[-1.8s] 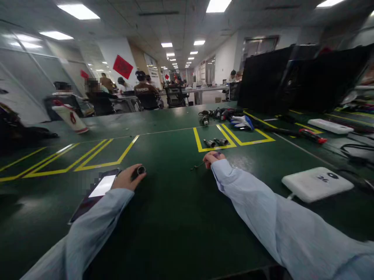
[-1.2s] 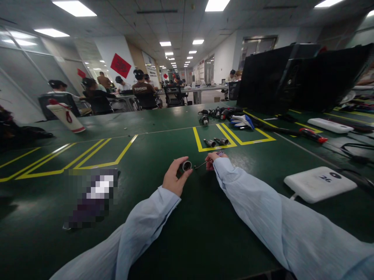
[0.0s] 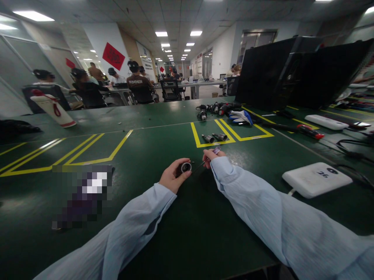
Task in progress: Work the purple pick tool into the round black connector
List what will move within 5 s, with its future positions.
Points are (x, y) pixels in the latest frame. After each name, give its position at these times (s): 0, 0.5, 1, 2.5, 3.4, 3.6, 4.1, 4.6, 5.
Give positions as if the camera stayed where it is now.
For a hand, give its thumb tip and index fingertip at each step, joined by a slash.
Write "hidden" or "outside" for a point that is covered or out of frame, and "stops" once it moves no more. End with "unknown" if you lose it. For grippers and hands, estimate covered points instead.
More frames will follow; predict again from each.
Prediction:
round black connector with metal rim: (186, 167) (185, 168) (181, 168) (178, 169) (178, 168) (179, 169) (199, 204) (189, 186) (187, 187)
purple-handled pick tool: (214, 152) (212, 155) (209, 158) (199, 179) (210, 160) (210, 159) (213, 157) (215, 167) (218, 181)
left hand: (191, 173)/(189, 160) (191, 172)/(189, 161) (185, 171)/(184, 158) (181, 168)/(182, 161) (182, 168)/(181, 160) (182, 172)/(182, 162) (200, 213)/(206, 188) (191, 191)/(189, 176) (190, 189)/(187, 177)
right hand: (204, 150)/(204, 159) (201, 152)/(202, 161) (198, 156)/(199, 165) (192, 179)/(188, 180) (201, 157)/(201, 163) (199, 158)/(199, 163) (204, 157)/(206, 166) unknown

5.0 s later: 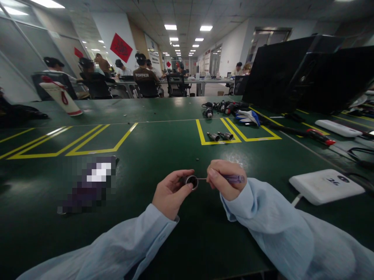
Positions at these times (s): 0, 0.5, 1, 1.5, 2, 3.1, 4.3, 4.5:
round black connector with metal rim: (191, 183) (189, 185) (188, 185) (188, 184) (188, 184) (193, 185) (188, 176) (185, 174)
purple-handled pick tool: (225, 179) (222, 192) (224, 198) (222, 197) (220, 201) (216, 157) (215, 161) (223, 156)
left hand: (195, 185)/(192, 173) (193, 184)/(192, 176) (191, 183)/(192, 177) (192, 182)/(192, 176) (191, 181)/(191, 176) (194, 190)/(196, 177) (192, 181)/(186, 169) (188, 178)/(182, 166)
right hand: (210, 172)/(210, 187) (204, 187)/(208, 197) (203, 192)/(209, 200) (203, 191)/(209, 200) (202, 193)/(207, 202) (205, 152)/(206, 157) (206, 151)/(209, 162) (218, 143)/(218, 155)

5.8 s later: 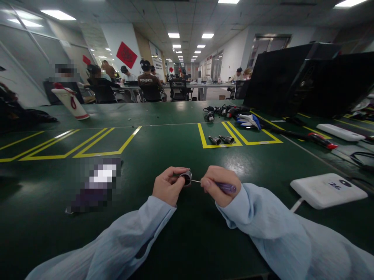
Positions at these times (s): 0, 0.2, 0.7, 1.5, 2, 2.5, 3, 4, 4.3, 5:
round black connector with metal rim: (185, 179) (173, 161) (159, 140) (182, 175) (181, 176) (180, 174) (182, 175) (180, 176) stops
purple-handled pick tool: (217, 185) (220, 162) (218, 169) (214, 182) (202, 177) (199, 177) (199, 177) stops
left hand: (186, 177)/(187, 171) (176, 163)/(174, 154) (161, 144)/(161, 138) (191, 176)/(185, 177) stops
right hand: (204, 179)/(203, 189) (212, 154)/(212, 165) unknown

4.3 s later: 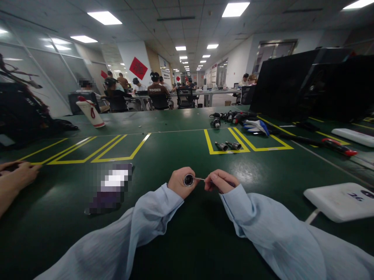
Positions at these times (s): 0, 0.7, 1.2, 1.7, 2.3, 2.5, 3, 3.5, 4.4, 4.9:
purple-handled pick tool: (208, 180) (210, 182) (211, 181) (219, 187) (208, 181) (211, 181) (223, 171) (210, 154) (196, 151) (193, 155)
left hand: (197, 180)/(193, 182) (198, 179)/(193, 183) (199, 180)/(193, 183) (199, 185)/(196, 187) (198, 182)/(194, 184) (201, 182)/(194, 183) (198, 176)/(197, 179) (210, 161)/(209, 160) (212, 159)/(210, 158) (211, 161)/(211, 155)
right hand: (210, 174)/(206, 183) (209, 174)/(207, 182) (211, 172)/(209, 181) (207, 179)/(206, 191) (210, 172)/(210, 183) (212, 171)/(212, 182) (223, 162)/(226, 169) (210, 150)/(210, 151) (207, 149)/(207, 150) (207, 148)/(207, 151)

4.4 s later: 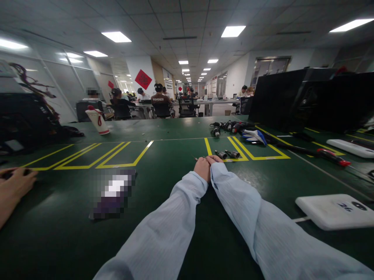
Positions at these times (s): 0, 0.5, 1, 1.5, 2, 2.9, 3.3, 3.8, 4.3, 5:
purple-handled pick tool: (197, 159) (194, 162) (195, 175) (211, 181) (224, 178) (222, 178) (218, 187) stops
left hand: (211, 167)/(210, 166) (211, 168)/(211, 162) (193, 190)/(192, 187) (193, 192)/(192, 189) (197, 196)/(198, 188) (194, 186)/(193, 176) (193, 186)/(193, 174) (190, 185)/(193, 175) stops
right hand: (207, 157)/(208, 158) (208, 156)/(207, 159) (193, 184)/(190, 179) (205, 184)/(201, 180) (215, 168)/(218, 182) (215, 171)/(216, 178) (206, 186)/(208, 188) (205, 188)/(206, 188) (205, 186)/(207, 186) (204, 189)/(206, 189)

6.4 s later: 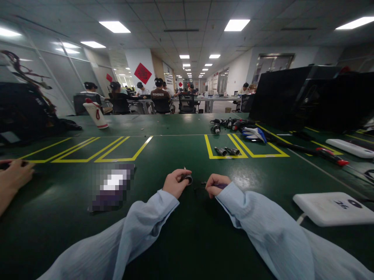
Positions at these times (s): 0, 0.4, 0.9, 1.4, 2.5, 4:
purple-handled pick tool: (216, 185) (224, 191) (215, 186) (208, 192) (221, 178) (214, 185)
right hand: (208, 189)/(208, 191) (215, 190)/(216, 192) (204, 187)/(205, 187) (201, 194)/(198, 193) (215, 168)/(216, 179) (205, 183)/(205, 188)

